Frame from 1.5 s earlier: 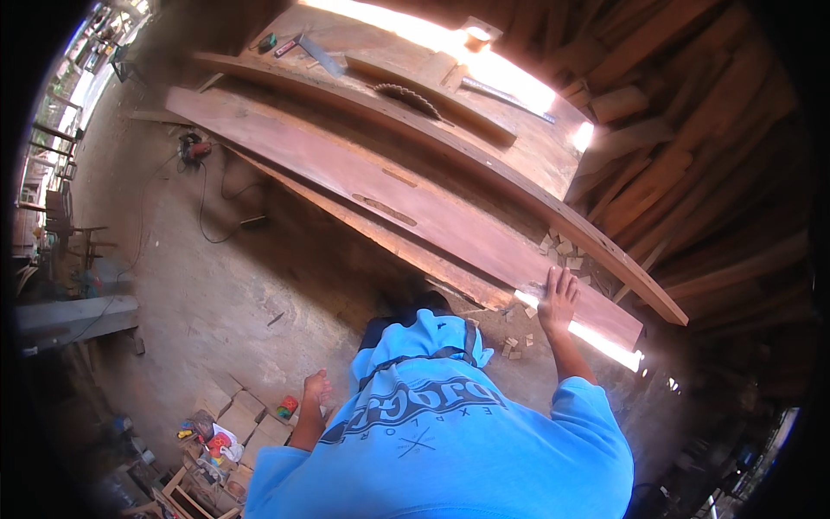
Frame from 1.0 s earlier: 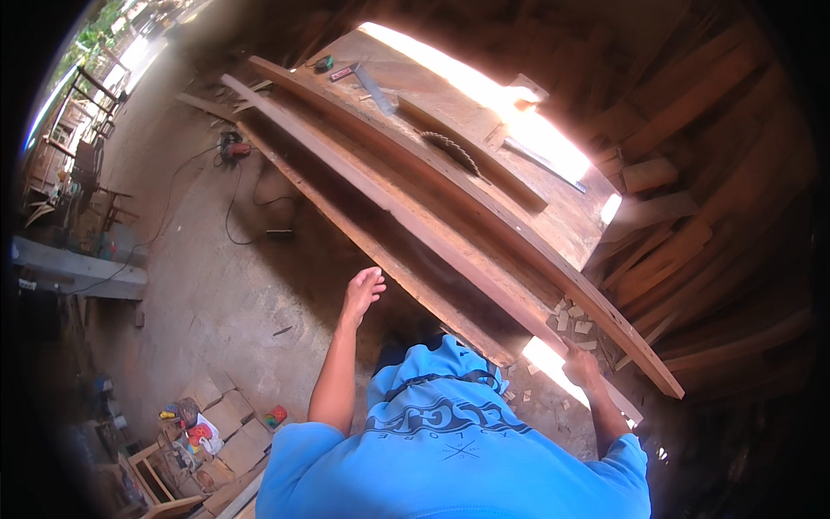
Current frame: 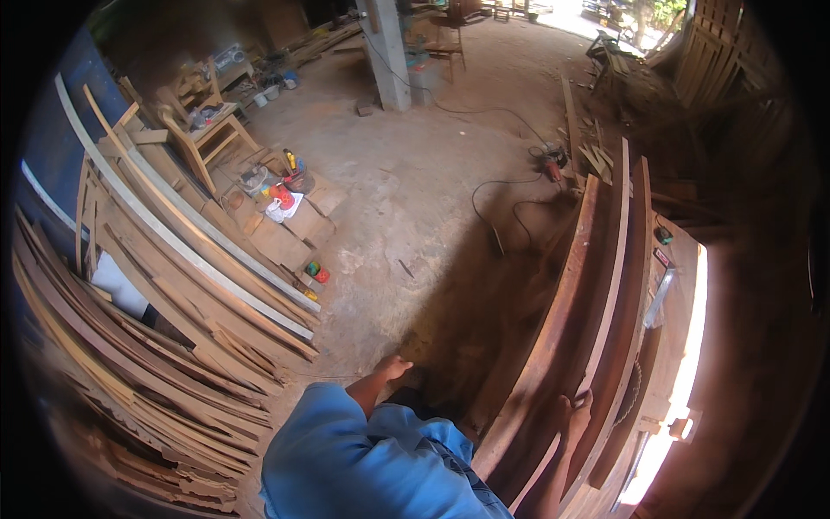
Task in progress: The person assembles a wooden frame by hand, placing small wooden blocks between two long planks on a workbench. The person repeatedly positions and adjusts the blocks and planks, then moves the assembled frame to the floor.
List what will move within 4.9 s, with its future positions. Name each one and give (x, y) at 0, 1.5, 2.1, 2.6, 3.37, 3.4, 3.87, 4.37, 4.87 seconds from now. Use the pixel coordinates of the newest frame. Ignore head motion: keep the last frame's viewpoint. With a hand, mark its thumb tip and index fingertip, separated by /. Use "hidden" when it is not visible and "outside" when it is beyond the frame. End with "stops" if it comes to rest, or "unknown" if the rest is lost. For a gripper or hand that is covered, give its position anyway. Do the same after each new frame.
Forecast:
long reddish wooden plank with slots: (606, 324) (624, 292) (624, 292) hidden hidden hidden hidden hidden hidden
left hand: (414, 366)/(404, 369) (398, 340)/(387, 343) (402, 204)/(403, 207) (367, 213)/(362, 225) (337, 156)/(338, 162) (338, 157)/(339, 161) (331, 137)/(334, 144) (318, 131)/(318, 135) (271, 112)/(273, 116)
right hand: (563, 400)/(591, 391) (575, 400)/(596, 401) (485, 252)/(487, 258) (484, 162)/(489, 170) (413, 137)/(417, 139) (411, 136)/(415, 139) (395, 127)/(395, 129) (340, 82)/(342, 83) (334, 93)/(334, 94)

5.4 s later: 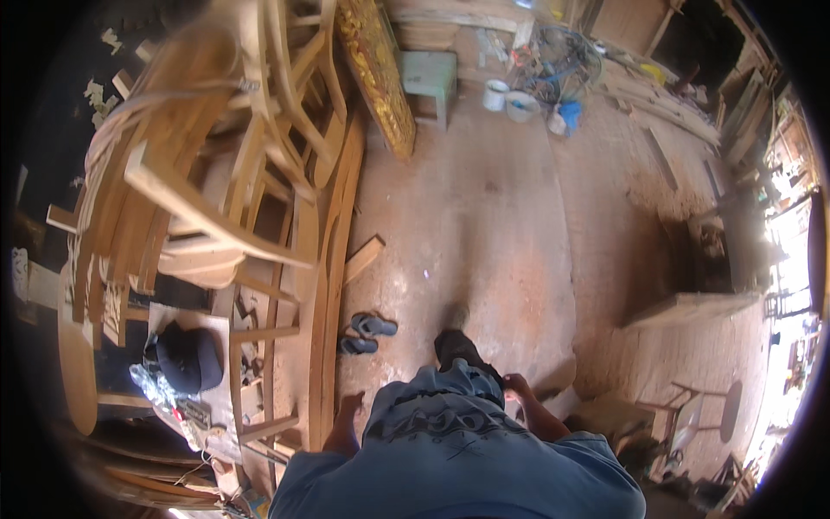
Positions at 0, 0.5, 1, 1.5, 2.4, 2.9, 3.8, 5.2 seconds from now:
short light wooden block: (363, 259) (363, 259) (363, 259) (363, 259) (363, 259) (363, 259) (357, 265) (470, 191)
left hand: (364, 391)/(368, 402) (385, 317)/(384, 320) (379, 206)/(374, 215) (410, 217)/(403, 226) (420, 243)/(414, 256) (387, 283)/(375, 285) (368, 278)/(353, 257) (448, 199)/(456, 186)
right hand: (494, 381)/(497, 385) (490, 202)/(487, 207) (484, 287)/(488, 301) (489, 259)/(490, 270) (497, 254)/(493, 259) (430, 274)/(428, 281) (456, 208)/(457, 204) (463, 215)/(466, 211)

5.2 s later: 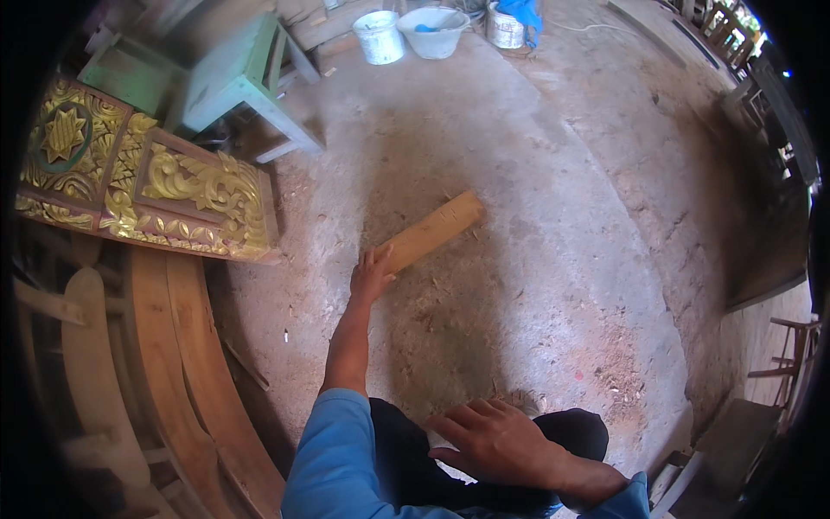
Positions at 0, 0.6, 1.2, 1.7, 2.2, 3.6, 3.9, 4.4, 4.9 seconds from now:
short light wooden block: (425, 234) (427, 229) (405, 227) (409, 258) (405, 240) stops
left hand: (392, 278)/(392, 244) (392, 270)/(383, 242) (381, 271)/(381, 244) (373, 295)/(377, 267) (373, 277)/(377, 252) (486, 247)/(456, 275) (435, 429)/(408, 451) (447, 111)/(429, 154) (515, 39)/(491, 78)
right hand: (438, 453)/(439, 425) (434, 453)/(433, 425) (450, 451)/(442, 420) (447, 438)/(444, 409) (445, 447)/(443, 416) (717, 372)/(708, 378) (740, 333)/(733, 343) (702, 237)/(693, 237) (727, 156)/(725, 160)

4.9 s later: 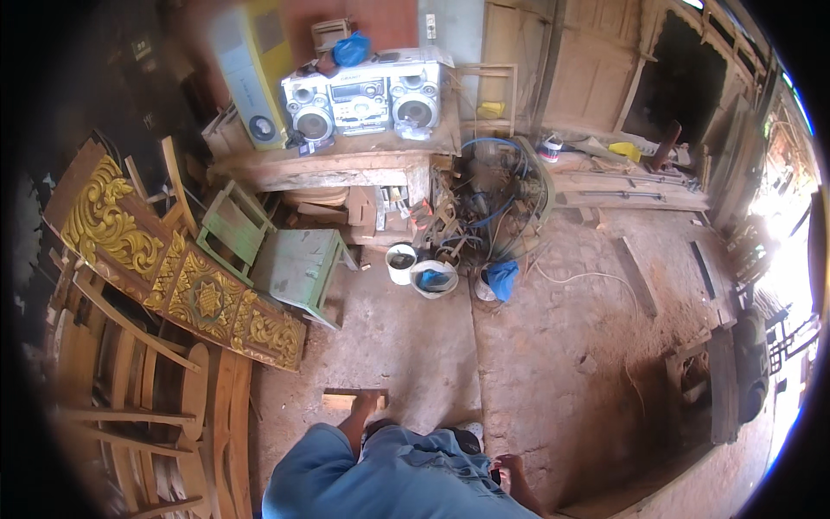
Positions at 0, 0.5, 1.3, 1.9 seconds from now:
left hand: (388, 398)/(379, 401) (442, 376)/(431, 382) (411, 321)/(404, 336) (422, 366)/(419, 367)
right hand: (497, 455)/(495, 456) (538, 393)/(541, 401) (527, 310)/(530, 312) (492, 309)/(497, 314)

